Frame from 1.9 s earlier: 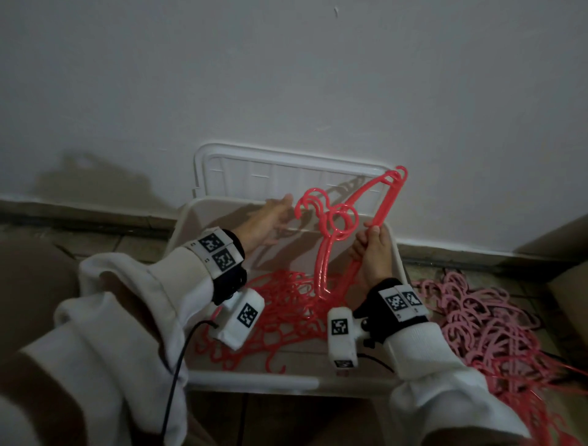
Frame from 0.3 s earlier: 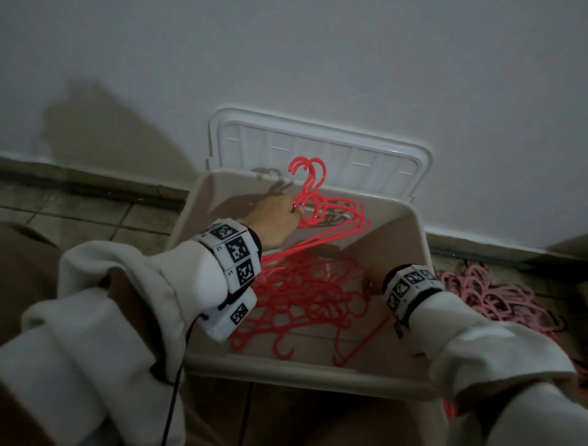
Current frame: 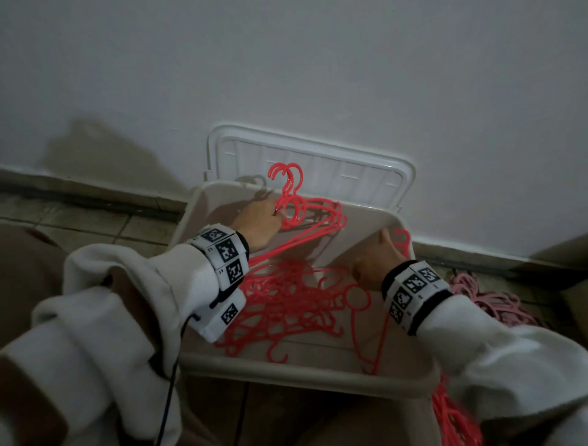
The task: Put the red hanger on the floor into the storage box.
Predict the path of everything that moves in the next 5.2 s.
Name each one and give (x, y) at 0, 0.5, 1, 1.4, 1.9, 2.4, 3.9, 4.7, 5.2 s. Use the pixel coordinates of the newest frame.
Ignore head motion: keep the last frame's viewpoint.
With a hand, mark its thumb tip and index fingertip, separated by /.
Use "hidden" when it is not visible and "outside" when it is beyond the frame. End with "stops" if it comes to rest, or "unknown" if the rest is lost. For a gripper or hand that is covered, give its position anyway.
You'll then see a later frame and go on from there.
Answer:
bunch of red hangers: (294, 225) (278, 220) (275, 218) (265, 197) (273, 204) (281, 212) (267, 233) (261, 235) (264, 223)
red hanger: (369, 308) (338, 248) (315, 308) (347, 295) (353, 236) (398, 261) hidden hidden hidden
left hand: (283, 206)/(285, 203) (260, 202)/(257, 197) (254, 207)/(252, 212) (248, 187)/(243, 186) (261, 192)/(259, 202) (272, 204)/(274, 221) (265, 217)/(254, 228) (253, 220)/(252, 232) (253, 210)/(256, 220)
right hand: (356, 269)/(353, 269) (313, 261)/(318, 260) (298, 298)/(297, 286) (303, 262)/(319, 254) (363, 200)/(369, 225) (404, 259)/(407, 270) (310, 277)/(316, 270) (276, 294)/(279, 288) (332, 279)/(329, 284)

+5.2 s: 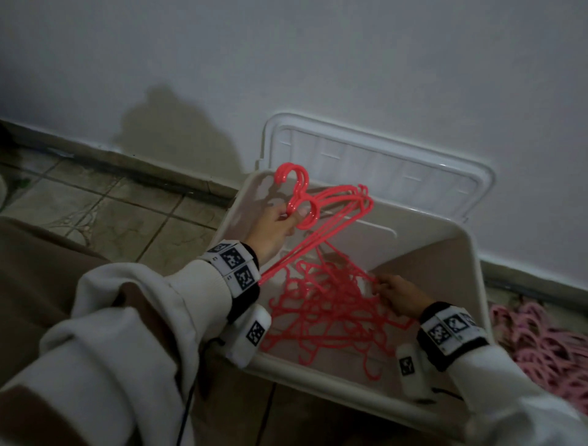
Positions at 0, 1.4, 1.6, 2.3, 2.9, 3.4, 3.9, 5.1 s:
bunch of red hangers: (315, 221) (307, 209) (308, 208) (306, 208) (328, 213) (310, 224) (313, 231) (308, 209)
red hanger: (354, 276) (324, 276) (325, 277) (372, 265) (337, 233) hidden hidden hidden
left hand: (305, 206)/(306, 216) (296, 192)/(296, 208) (297, 192)/(296, 209) (298, 190)/(300, 206) (315, 212)/(318, 209) (304, 228)/(307, 226) (305, 230)/(304, 231) (294, 206)/(290, 208)
right hand: (378, 288)/(375, 294) (333, 272)/(325, 269) (325, 282)/(317, 282) (394, 285)/(386, 261) (333, 264)/(338, 246) (326, 274)/(325, 267) (348, 292)/(357, 274) (375, 279)/(375, 285)

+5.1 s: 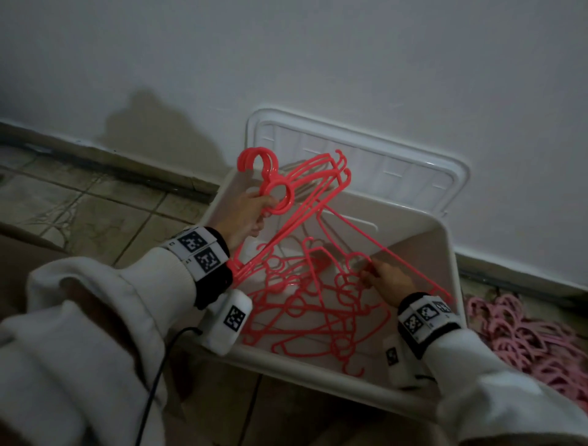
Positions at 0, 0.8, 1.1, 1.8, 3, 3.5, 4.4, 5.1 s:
bunch of red hangers: (289, 202) (288, 199) (289, 201) (291, 199) (303, 251) (320, 263) (271, 223) (283, 228)
red hanger: (367, 257) (343, 259) (355, 258) (376, 275) hidden hidden hidden hidden
left hand: (276, 200)/(272, 202) (276, 197)/(278, 194) (276, 199)/(277, 200) (279, 195)/(277, 198) (288, 268)/(303, 260) (306, 270)/(321, 257) (267, 211)/(264, 211) (281, 217)/(276, 225)
right hand: (358, 272)/(358, 278) (326, 268)/(332, 259) (342, 271)/(346, 262) (373, 271)/(368, 262) (305, 252)/(303, 247) (335, 253)/(331, 240) (315, 269)/(322, 255) (331, 301)/(338, 300)

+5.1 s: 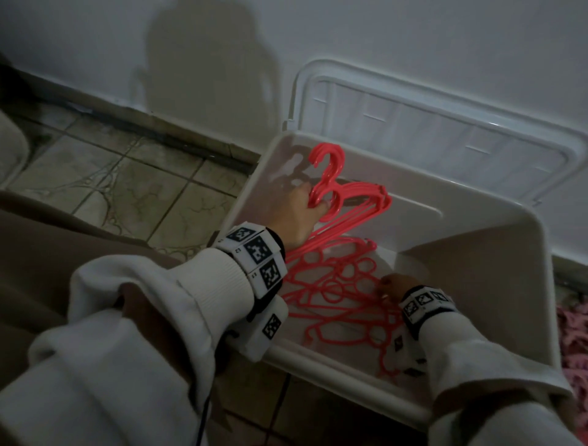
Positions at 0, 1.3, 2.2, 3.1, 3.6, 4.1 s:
bunch of red hangers: (333, 211) (348, 216) (359, 217) (352, 227) (352, 229) (339, 221)
red hanger: (349, 324) (349, 324) (393, 284) (416, 243) (363, 249) hidden
left hand: (330, 199)/(324, 208) (357, 216)/(356, 209) (370, 217)/(369, 208) (363, 212)/(362, 214) (348, 234)/(359, 222) (336, 220)/(338, 215)
right hand: (375, 291)/(382, 289) (389, 271)/(391, 267) (393, 274)/(384, 277) (417, 245)/(424, 251) (352, 254)/(348, 255) (372, 282)/(368, 278)

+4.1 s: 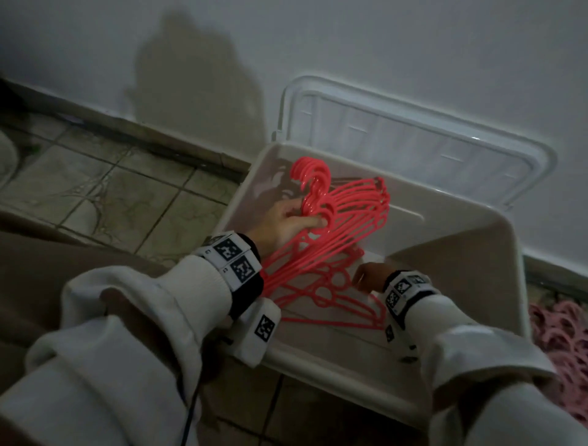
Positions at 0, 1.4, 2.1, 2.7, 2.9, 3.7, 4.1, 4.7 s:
bunch of red hangers: (326, 225) (343, 236) (323, 235) (326, 235) (328, 236) (332, 244) (335, 248) (335, 232)
red hanger: (335, 290) (387, 268) (337, 248) hidden hidden hidden hidden hidden
left hand: (324, 225)/(325, 220) (353, 228)/(353, 231) (339, 230)/(336, 231) (334, 238)/(335, 224) (331, 255)/(336, 229) (342, 250)/(342, 240) (339, 234)/(331, 231) (323, 219)/(320, 224)
right hand: (360, 286)/(357, 282) (397, 246)/(404, 261) (352, 238)/(353, 239) (339, 249)/(345, 233) (337, 238)/(346, 217) (339, 231)/(340, 215) (332, 235)/(334, 221) (337, 291)/(344, 284)

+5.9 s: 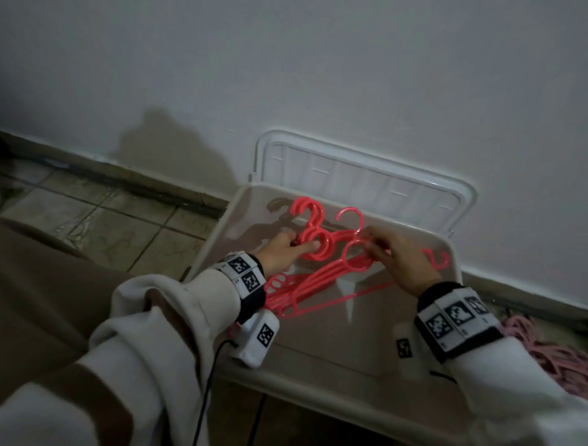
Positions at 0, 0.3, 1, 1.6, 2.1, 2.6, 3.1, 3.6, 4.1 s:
bunch of red hangers: (314, 256) (311, 258) (289, 250) (286, 248) (288, 248) (305, 240) (316, 236) (320, 246) (325, 255)
red hanger: (358, 269) (334, 260) hidden hidden hidden hidden hidden hidden hidden
pair of red hangers: hidden hidden (292, 292) (284, 310) (301, 314) (383, 319) (430, 323) (425, 327) (365, 278)
left hand: (319, 241)/(318, 247) (326, 247)/(325, 245) (285, 249)/(285, 236) (278, 245)/(279, 234) (281, 245)/(280, 236) (302, 238)/(302, 226) (311, 231)/(307, 212) (318, 245)/(316, 233) (341, 251)/(341, 246)
right hand: (361, 245)/(354, 241) (335, 239)/(331, 234) (317, 289)/(315, 286) (302, 289)/(300, 277) (323, 304)/(309, 298) (394, 295)/(387, 291) (416, 281)/(442, 295) (427, 297)/(429, 296) (381, 250)/(378, 256)

